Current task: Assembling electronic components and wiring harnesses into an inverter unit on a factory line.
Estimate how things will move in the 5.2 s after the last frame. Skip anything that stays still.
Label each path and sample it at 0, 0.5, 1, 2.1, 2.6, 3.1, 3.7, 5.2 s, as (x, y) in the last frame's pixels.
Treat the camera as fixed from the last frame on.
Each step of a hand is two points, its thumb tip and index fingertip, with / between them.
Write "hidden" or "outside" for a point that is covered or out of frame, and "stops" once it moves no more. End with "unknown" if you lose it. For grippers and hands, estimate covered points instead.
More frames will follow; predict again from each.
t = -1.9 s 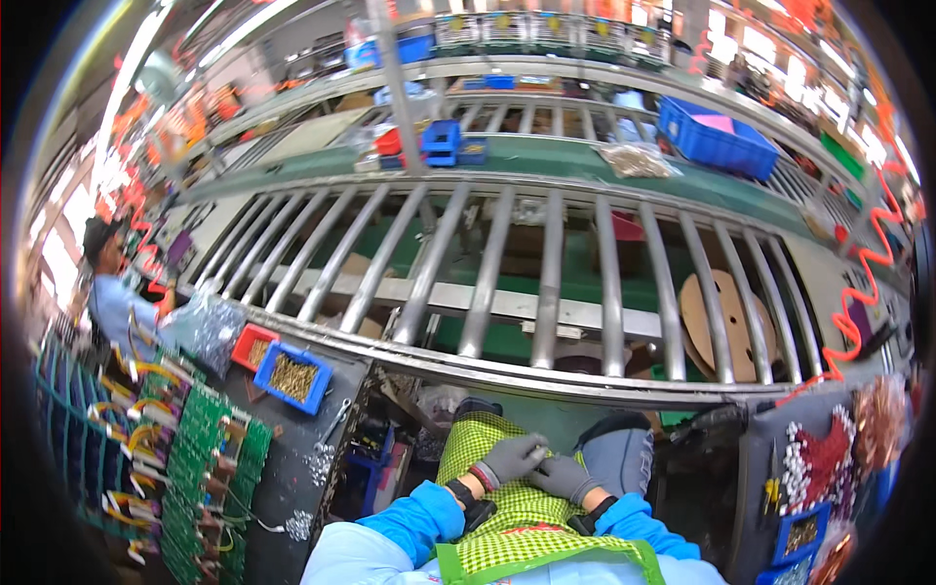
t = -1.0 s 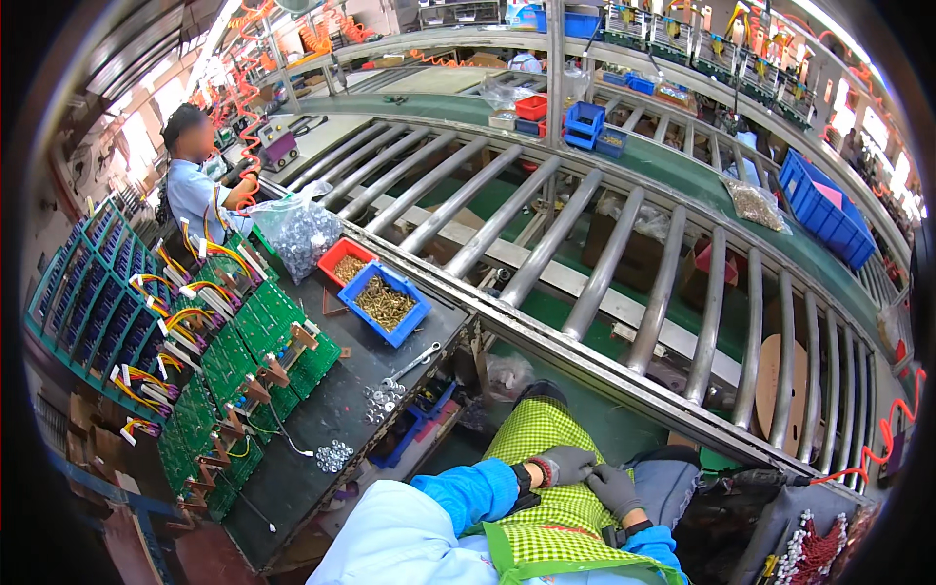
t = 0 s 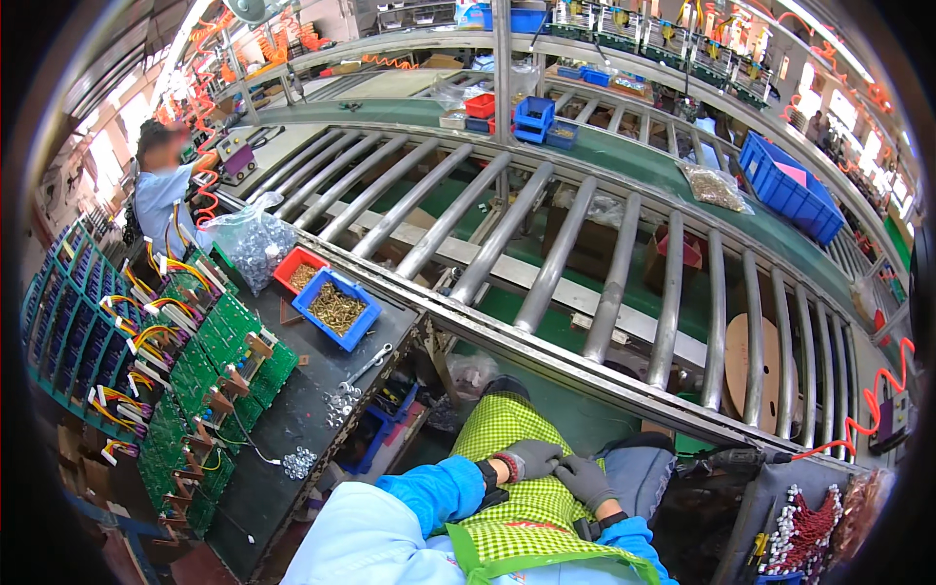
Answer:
left hand: (557, 464)/(558, 458) (557, 464)/(558, 458) (556, 464)/(558, 458) (557, 465)/(556, 458) (573, 460)/(567, 459) (601, 490)/(591, 489) (596, 471)/(586, 475) (560, 456)/(560, 458)
right hand: (558, 469)/(561, 467) (558, 469)/(561, 466) (559, 470)/(563, 466) (554, 470)/(556, 465) (601, 487)/(609, 474) (610, 468)/(620, 460) (593, 488)/(604, 481) (551, 479)/(557, 474)

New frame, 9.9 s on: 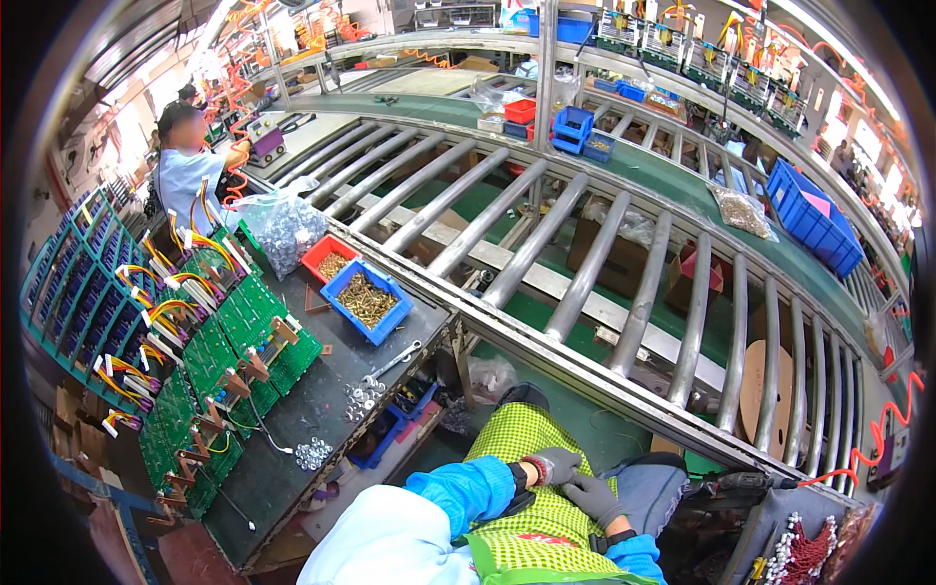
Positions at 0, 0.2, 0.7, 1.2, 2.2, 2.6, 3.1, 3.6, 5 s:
left hand: (573, 472)/(574, 467) (573, 471)/(574, 466) (574, 472)/(574, 467) (573, 472)/(574, 466) (573, 472)/(573, 467) (573, 472)/(574, 466) (574, 472)/(574, 467) (570, 477)/(567, 465) (650, 404)/(648, 330)

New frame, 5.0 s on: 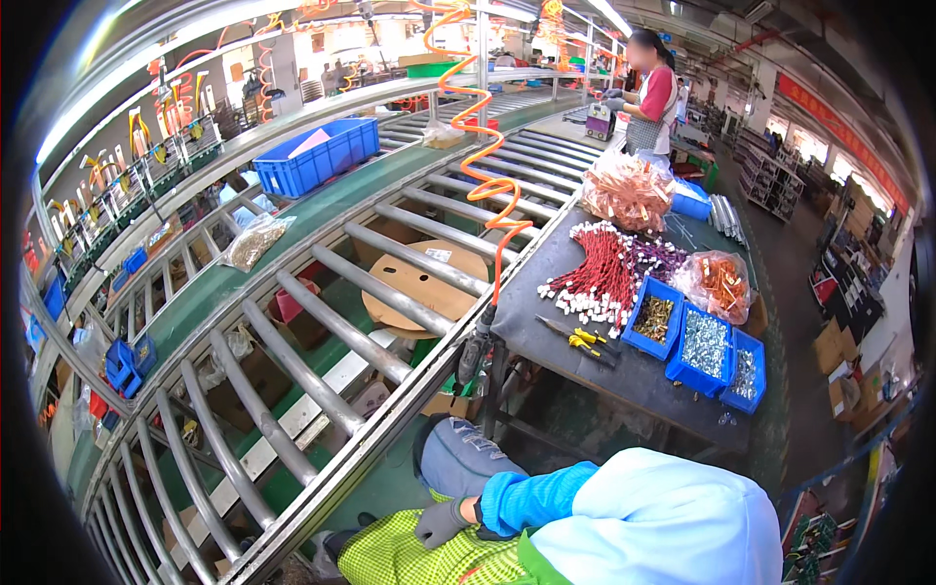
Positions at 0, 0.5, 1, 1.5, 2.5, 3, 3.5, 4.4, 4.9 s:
left hand: outside outside/(197, 579) (397, 531)/(392, 521) (411, 531)/(402, 521) (418, 523)/(409, 510) stops

